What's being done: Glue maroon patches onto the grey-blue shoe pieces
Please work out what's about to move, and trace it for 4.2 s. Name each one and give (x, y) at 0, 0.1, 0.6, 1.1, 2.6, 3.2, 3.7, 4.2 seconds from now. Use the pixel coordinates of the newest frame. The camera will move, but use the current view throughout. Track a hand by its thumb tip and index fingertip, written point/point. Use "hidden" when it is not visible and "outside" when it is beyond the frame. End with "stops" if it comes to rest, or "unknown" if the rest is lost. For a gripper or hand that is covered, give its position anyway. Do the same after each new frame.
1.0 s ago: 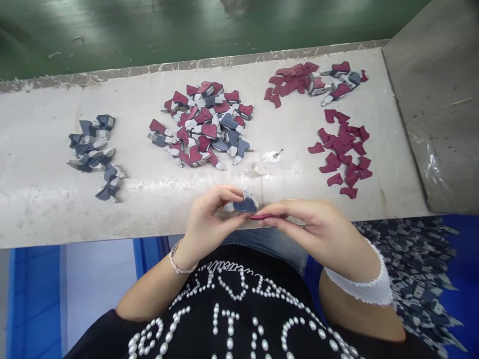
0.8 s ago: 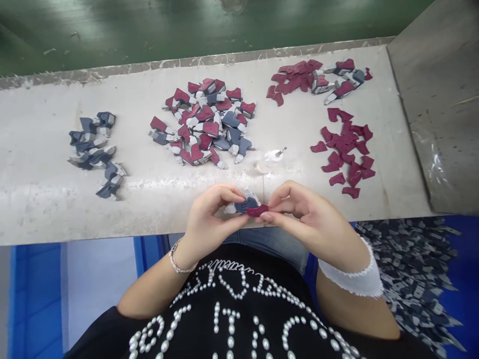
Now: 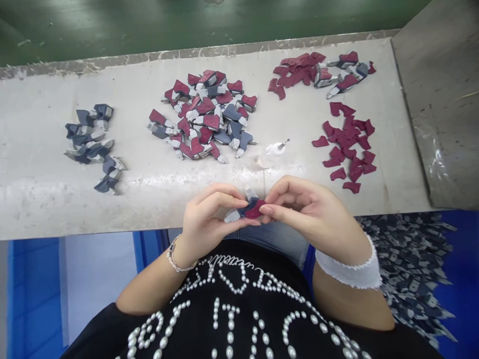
maroon patch: (254, 209) (254, 209) (251, 213) (249, 220) hidden hidden hidden hidden
translucent glue bottle: (272, 155) (272, 155) (272, 155) (272, 155) (272, 155) (266, 160) (290, 170) (328, 187)
grey-blue shoe piece: (103, 112) (103, 112) (103, 112) (103, 112) (103, 112) (98, 117) (125, 123) (164, 169)
left hand: (258, 224)/(247, 207) (259, 225)/(247, 208) (261, 230)/(249, 214) (258, 233)/(248, 219) (249, 218)/(238, 211) (112, 117)/(100, 104) (134, 116)/(135, 117) (142, 191)/(163, 163)
right hand: (259, 213)/(270, 210) (257, 211)/(268, 208) (254, 212)/(259, 202) (256, 215)/(255, 217) (248, 218)/(243, 216) (270, 163)/(269, 151) unknown

